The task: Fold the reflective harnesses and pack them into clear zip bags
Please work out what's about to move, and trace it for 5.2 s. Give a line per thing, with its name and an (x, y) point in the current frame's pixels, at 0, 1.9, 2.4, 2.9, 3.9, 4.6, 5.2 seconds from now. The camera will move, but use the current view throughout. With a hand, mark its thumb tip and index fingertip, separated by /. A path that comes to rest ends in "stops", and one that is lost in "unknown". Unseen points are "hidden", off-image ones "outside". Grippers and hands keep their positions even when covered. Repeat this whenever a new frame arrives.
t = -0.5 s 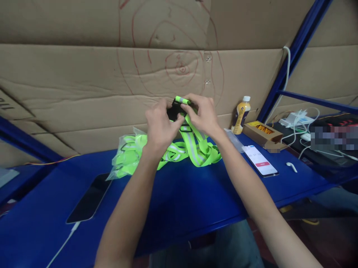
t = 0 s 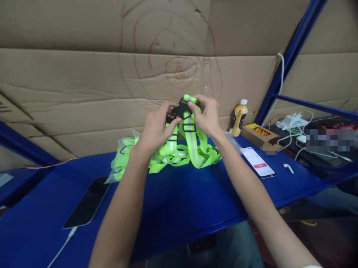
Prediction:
neon green reflective harness: (187, 138) (192, 154) (192, 158) (191, 161) (192, 153) (189, 153) (180, 149)
left hand: (181, 121)/(179, 112) (142, 100)/(133, 104) unknown
right hand: (188, 103)/(186, 105) (237, 75)/(241, 76) unknown

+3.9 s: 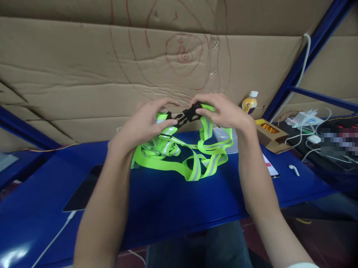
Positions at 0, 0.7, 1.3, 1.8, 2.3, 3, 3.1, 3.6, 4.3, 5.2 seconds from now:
neon green reflective harness: (190, 149) (187, 148) (177, 145) (180, 139) (177, 136) (181, 140) (178, 134) (180, 127) (170, 127) (170, 132)
left hand: (179, 122)/(183, 107) (178, 109)/(177, 99) (170, 108)/(168, 97) (170, 93)/(174, 100) (175, 115)/(168, 92) (169, 96)/(172, 105) (172, 107)/(169, 99) (178, 106)/(178, 103) (175, 107)/(167, 97) (177, 117)/(170, 105)
right hand: (195, 111)/(189, 111) (187, 106)/(177, 105) (179, 110)/(176, 87) (189, 100)/(181, 97) (183, 116)/(183, 102) (183, 108)/(176, 97) (179, 114)/(174, 94) (186, 105)/(186, 100) (176, 112)/(171, 99) (177, 122)/(171, 100)

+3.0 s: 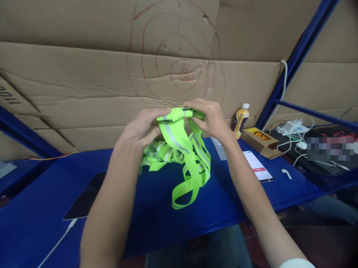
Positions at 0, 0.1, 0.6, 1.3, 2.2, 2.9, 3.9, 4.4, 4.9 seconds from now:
neon green reflective harness: (185, 145) (182, 140) (184, 134) (175, 134) (175, 138) (178, 131) (175, 129) (183, 125) (176, 124)
left hand: (176, 109)/(177, 115) (178, 117)/(175, 111) (183, 117)/(182, 113) (181, 117)/(173, 109) (181, 125)/(175, 115) (189, 119)/(184, 125) (176, 121)/(175, 115) (186, 125)/(185, 119) unknown
right hand: (186, 118)/(181, 109) (183, 123)/(179, 107) (189, 115)/(189, 112) (182, 121)/(176, 111) (182, 130)/(176, 112) (182, 129)/(187, 120) (181, 131)/(172, 113) (184, 130)/(187, 121) (184, 125)/(172, 116)

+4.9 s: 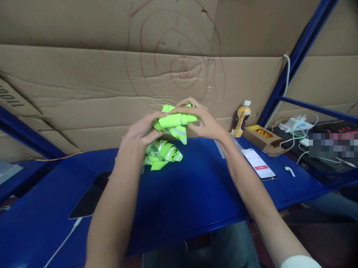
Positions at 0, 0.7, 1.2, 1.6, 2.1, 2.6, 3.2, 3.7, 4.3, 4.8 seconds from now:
neon green reflective harness: (176, 122) (181, 121) (181, 120) (186, 122) (175, 123) (186, 128) (192, 161) (192, 163) (192, 164) (216, 135)
right hand: (184, 123)/(172, 114) (184, 107)/(184, 111) (180, 111)/(182, 115) (182, 124)/(184, 118) (176, 125)/(174, 112) (189, 129)/(192, 110) (189, 151)/(190, 147) (190, 157)/(189, 150) (190, 166)/(190, 152) (222, 130)/(220, 127)

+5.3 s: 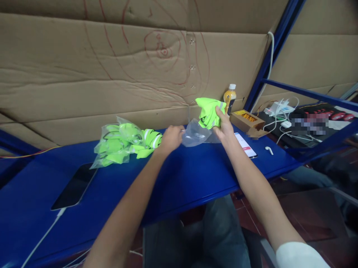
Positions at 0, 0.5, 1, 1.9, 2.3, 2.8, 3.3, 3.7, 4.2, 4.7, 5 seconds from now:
neon green reflective harness: (210, 112) (205, 118) (196, 130) (191, 138) (186, 143) (186, 140) (181, 148) (180, 146) (180, 143) (182, 143) (177, 149)
clear zip bag: (195, 133) (189, 142) (171, 133) (161, 142) (163, 147) (160, 146) (156, 153) (155, 152) (155, 151) (160, 151) (160, 159)
left hand: (185, 132)/(185, 134) (194, 154)/(184, 135) (166, 144)/(168, 125) (183, 154)/(181, 129) (184, 158)/(176, 131) (188, 157)/(176, 128) (182, 155)/(172, 127) (188, 162)/(174, 127) (181, 152)/(170, 125) (183, 156)/(173, 127) (182, 168)/(173, 128)
right hand: (214, 107)/(214, 105) (207, 112)/(208, 110) (194, 128)/(196, 121) (182, 135)/(188, 131) (179, 142)/(183, 134) (176, 137)/(183, 131) (174, 142)/(178, 137) (172, 144)/(178, 136) (173, 135)/(182, 136) (175, 134)/(183, 135) (173, 140)/(172, 138)

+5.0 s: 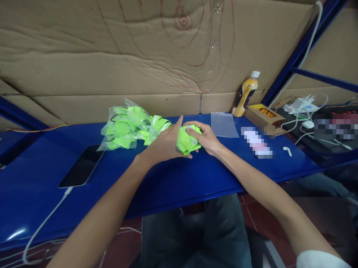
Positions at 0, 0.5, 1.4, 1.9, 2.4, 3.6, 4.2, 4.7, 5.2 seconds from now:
neon green reflective harness: (188, 139) (187, 135) (190, 136) (187, 134) (188, 132) (184, 135) (181, 137) (179, 141) (171, 143)
clear zip bag: (171, 147) (167, 150) (173, 149) (171, 150) (156, 146) (158, 141) (161, 140) (174, 143) (170, 144)
left hand: (191, 159)/(185, 115) (194, 152)/(179, 113) (199, 155)/(181, 130) (194, 151)/(177, 124) (191, 152)/(177, 116) (184, 147)/(179, 125) (187, 145)/(181, 125) (194, 153)/(189, 120) (186, 146)/(177, 130)
right hand: (184, 129)/(183, 126) (188, 127)/(186, 123) (192, 126)/(190, 124) (183, 133)/(185, 123) (181, 141)/(186, 121) (181, 142)/(178, 123) (182, 141)/(180, 134) (186, 140)/(180, 136) (183, 137)/(182, 130)

